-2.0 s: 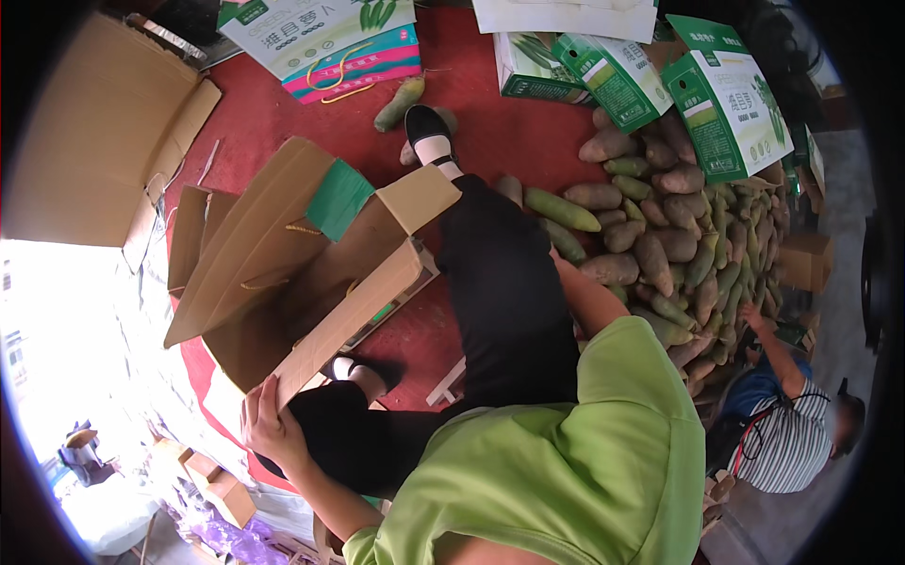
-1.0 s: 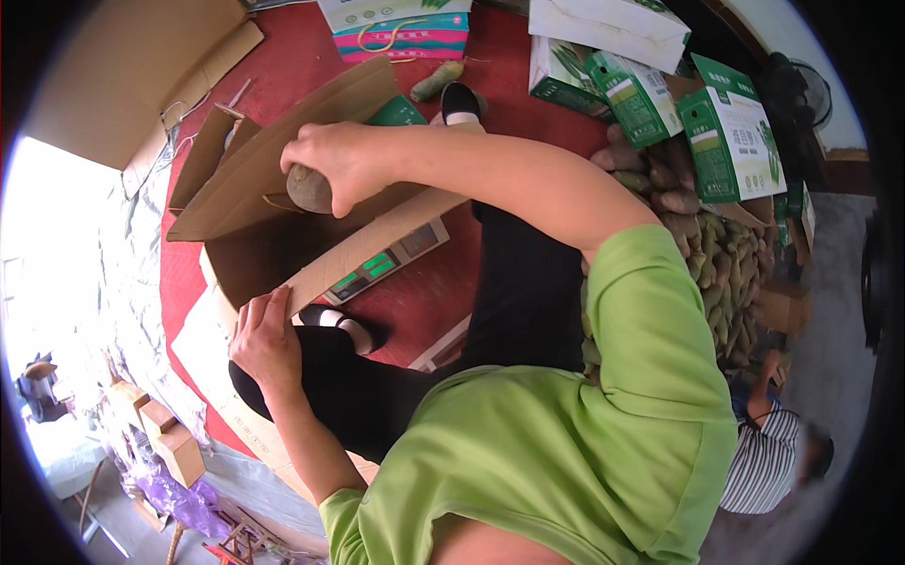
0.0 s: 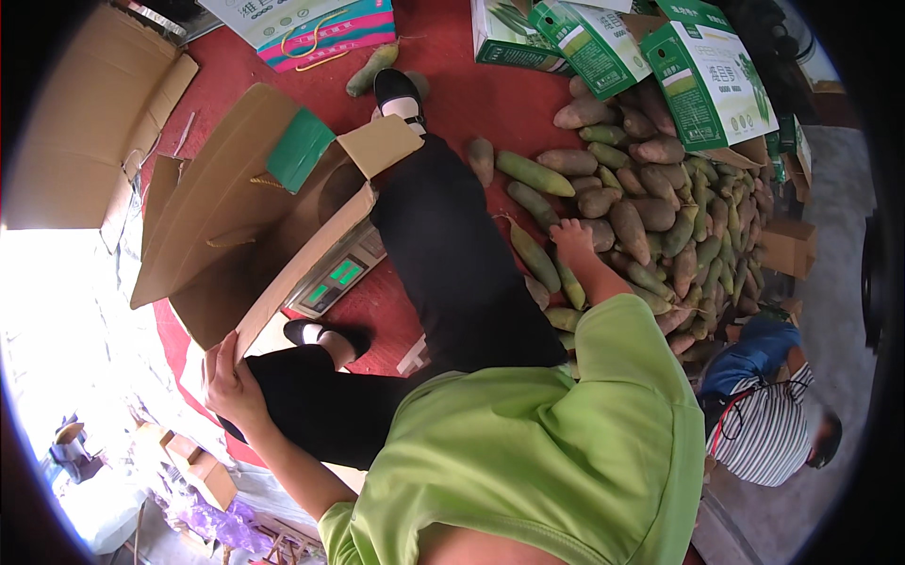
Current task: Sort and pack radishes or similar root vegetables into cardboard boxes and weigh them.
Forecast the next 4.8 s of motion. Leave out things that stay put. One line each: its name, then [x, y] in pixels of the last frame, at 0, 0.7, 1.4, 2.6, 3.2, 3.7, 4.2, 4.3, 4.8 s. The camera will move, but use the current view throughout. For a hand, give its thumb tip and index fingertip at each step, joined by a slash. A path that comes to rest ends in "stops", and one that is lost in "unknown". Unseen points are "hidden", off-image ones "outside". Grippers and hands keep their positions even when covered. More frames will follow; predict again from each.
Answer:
cardboard radish box with brown side flaps: [262, 226] [257, 243] [244, 258] [263, 234] [258, 233] [252, 244] [237, 252] [235, 255] [229, 273]
large brown radish: [594, 234] [582, 215] [458, 62] [285, 237] stops
long green radish: [568, 280] [568, 280] [568, 280] [568, 280] [553, 225] [538, 182] [291, 78] [199, 154] [318, 244]
left hand: [234, 354]/[230, 334] [238, 353]/[233, 336] [241, 343]/[237, 333] [236, 352]/[232, 333] [238, 355]/[232, 336] [243, 354]/[235, 337] [245, 353]/[238, 338] [245, 351]/[240, 339] [254, 354]/[243, 338]
right hand: [559, 244]/[556, 231] [567, 225]/[566, 209] [485, 54]/outside [472, 121]/[476, 115] [543, 241]/[549, 223] [532, 221]/[545, 193] [350, 107]/[339, 25] [278, 176]/[242, 105] [329, 238]/[315, 219]

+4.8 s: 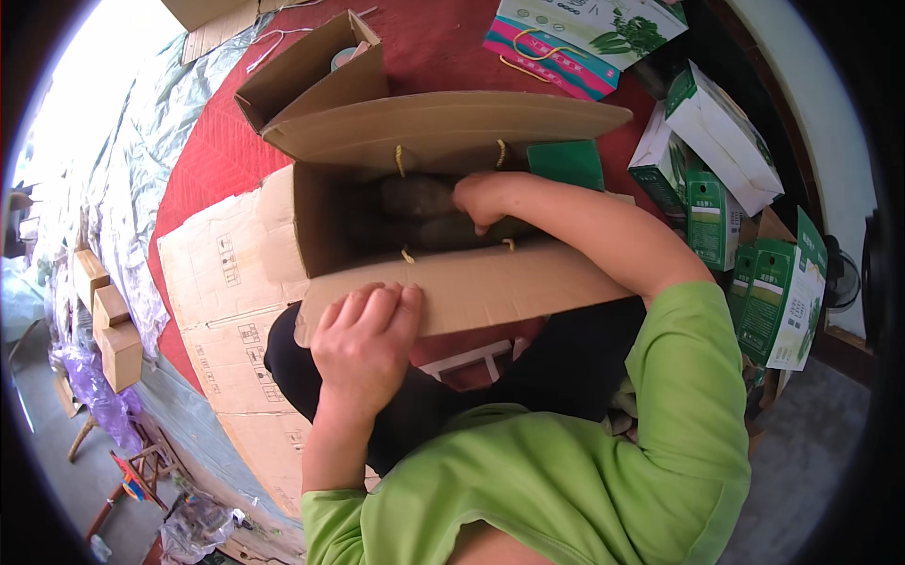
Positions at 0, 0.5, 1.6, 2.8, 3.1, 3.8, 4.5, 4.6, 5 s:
cardboard radish box with brown side flaps: [445, 212] [425, 212] [439, 215] [488, 190] [487, 199] [472, 200] [460, 189] [466, 201] [485, 190]
large brown radish: [417, 195] [412, 196] [387, 201] stops
long green radish: [460, 230] [453, 232] [443, 212] [469, 185] stops
thick green radish: [586, 380] [586, 380] [586, 380] [586, 380] [582, 380] [712, 294] [562, 282] hidden hidden
left hand: [406, 312]/[409, 289] [410, 318]/[416, 292] [408, 317]/[413, 294] [365, 289]/[380, 266] [369, 295]/[394, 271] [394, 295]/[403, 281] [387, 293]/[399, 277] [385, 290]/[397, 273] [377, 285]/[391, 268]
right hand: [479, 234]/[467, 205] [427, 220]/[440, 180] [464, 219]/[453, 197] [576, 345]/[581, 337] [550, 365]/[567, 342] [676, 263]/[711, 233] [490, 217]/[483, 164] [519, 211]/[521, 157] [633, 282]/[639, 267]

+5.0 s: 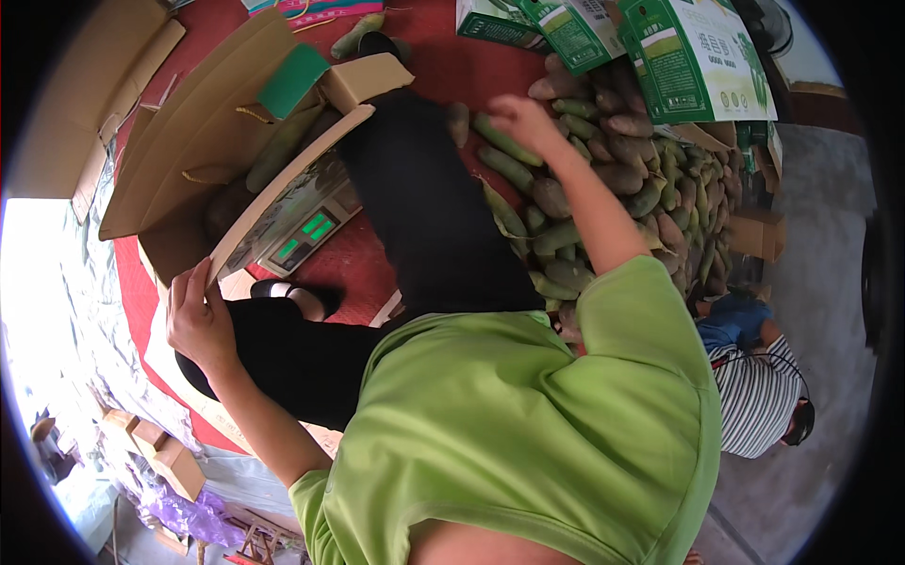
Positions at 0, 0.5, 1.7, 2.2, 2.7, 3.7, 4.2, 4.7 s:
cardboard radish box with brown side flaps: [240, 155] [264, 148] [210, 187] [208, 190] [209, 198] [245, 175] [245, 175] [220, 179]
tapered green radish: [506, 219] [506, 219] [502, 86] [306, 46] [254, 173] stops
small green radish: hidden hidden hidden hidden hidden [568, 228] [568, 228] [549, 204]
left hand: [208, 278]/[204, 260] [202, 280]/[199, 265] [214, 277]/[208, 261] [215, 273]/[211, 259] [213, 275]/[206, 263] [185, 276]/[164, 263] [189, 264]/[165, 248] [226, 269]/[216, 278]
right hand: [490, 121]/[490, 104] [506, 245]/[515, 230] [562, 56]/[552, 71] outside [394, 30]/[383, 37] [549, 217]/[552, 219] [582, 209]/[590, 216] [550, 199]/[566, 183]

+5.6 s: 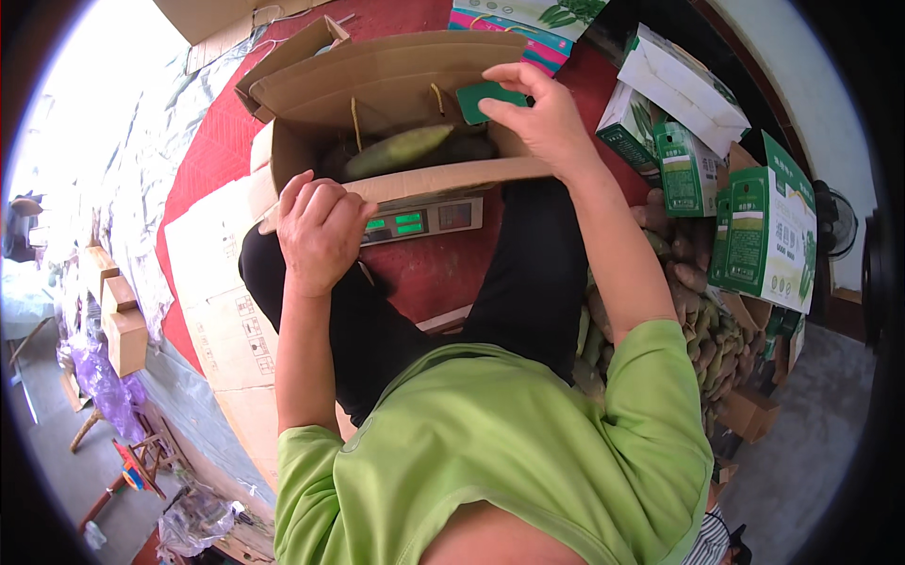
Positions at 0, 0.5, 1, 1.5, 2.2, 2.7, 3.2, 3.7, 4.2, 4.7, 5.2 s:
cardboard radish box with brown side flaps: [396, 127] [405, 130] [405, 130] [407, 120] [356, 119] [196, 223] [225, 377] [247, 385] hidden hidden hidden
left hand: [371, 203]/[357, 202] [343, 183]/[333, 154] [342, 181]/[331, 151] [349, 185]/[350, 156] [287, 184]/[286, 186] [177, 316]/[176, 314] [205, 436]/[205, 436] [199, 376]/[195, 366] [340, 213]/[351, 195] [395, 193]/[407, 183] [405, 193]/[417, 182]
right hand: [483, 102]/[492, 75] [569, 61]/[569, 51] [565, 82]/[565, 74] [540, 70]/[551, 45] [437, 21]/[445, 14] [215, 123]/[219, 112] [221, 330]/[222, 321] [206, 255]/[213, 245] [651, 134]/[675, 127] [709, 171]/[738, 188] [718, 173]/[733, 185]

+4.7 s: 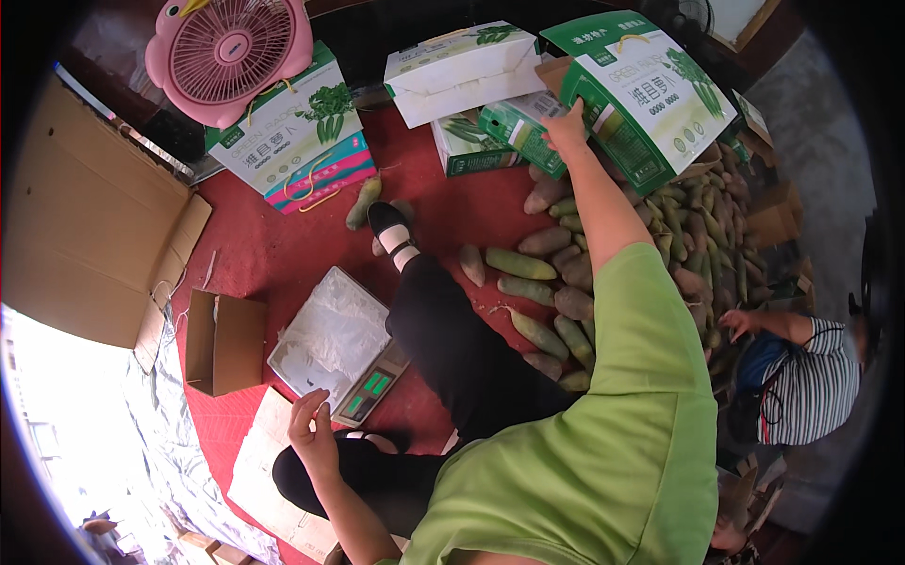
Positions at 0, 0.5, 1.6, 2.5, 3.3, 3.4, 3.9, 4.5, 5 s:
cardboard radish box with green side flaps: [643, 96] [638, 102] [226, 299] [269, 382] [313, 340] [307, 346] [306, 349] [288, 360] [278, 378]
green radish with long root: [537, 333] [537, 333] [537, 333] [537, 333] [537, 333] [537, 333] [513, 328] [480, 304] [427, 266]
left hand: [326, 408]/[326, 397] [334, 399]/[333, 386] [292, 410]/[231, 406] [288, 423]/[289, 421] [280, 420]/[274, 418] [272, 437]/[267, 435] [282, 435]/[277, 430] [287, 435]/[282, 429] [287, 429]/[285, 426]
right hand: [542, 119]/[579, 99] [548, 114]/[573, 102] [357, 186]/[351, 209] [349, 257]/[351, 257] [576, 350]/[575, 346] [552, 347]/[555, 343] [525, 344]/[529, 312] [529, 339]/[530, 317] [474, 233]/[472, 197]

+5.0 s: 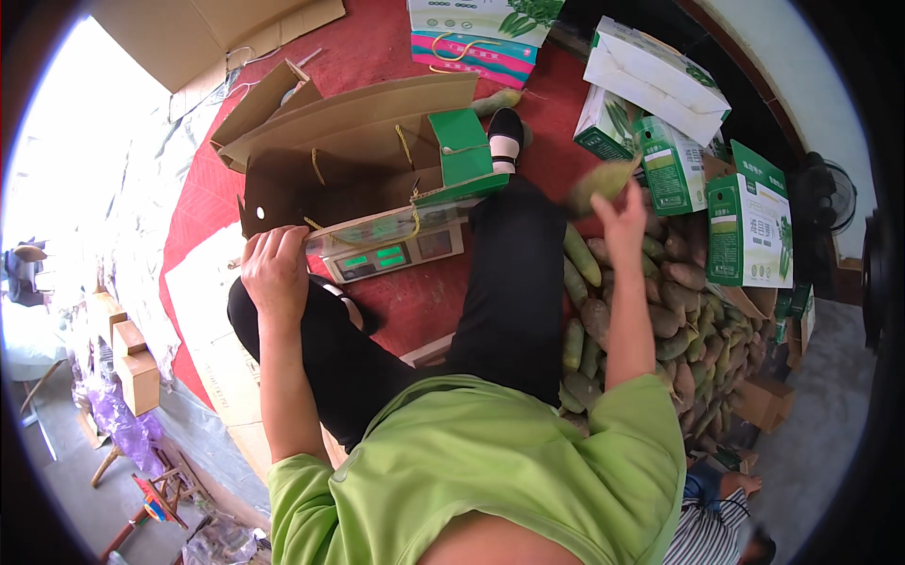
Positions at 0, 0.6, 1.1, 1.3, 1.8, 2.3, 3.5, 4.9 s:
green radish with long root: [602, 185] [349, 157] hidden hidden hidden hidden hidden hidden
yellow-green radish: hidden hidden hidden hidden [618, 312] [618, 299] [338, 163] hidden
left hand: [300, 237]/[301, 231] [299, 235]/[300, 232] [293, 229]/[293, 227] [292, 225]/[293, 222] [287, 225]/[284, 220] [294, 225]/[292, 222] [298, 228]/[300, 225] [293, 225]/[291, 217]
right hand: [596, 196]/[613, 169] [373, 166]/[348, 131] [409, 123]/[399, 99] [542, 148]/[537, 132] [544, 307]/[547, 302] [609, 297]/[612, 298] [350, 105]/[348, 113] [603, 384]/[629, 357]

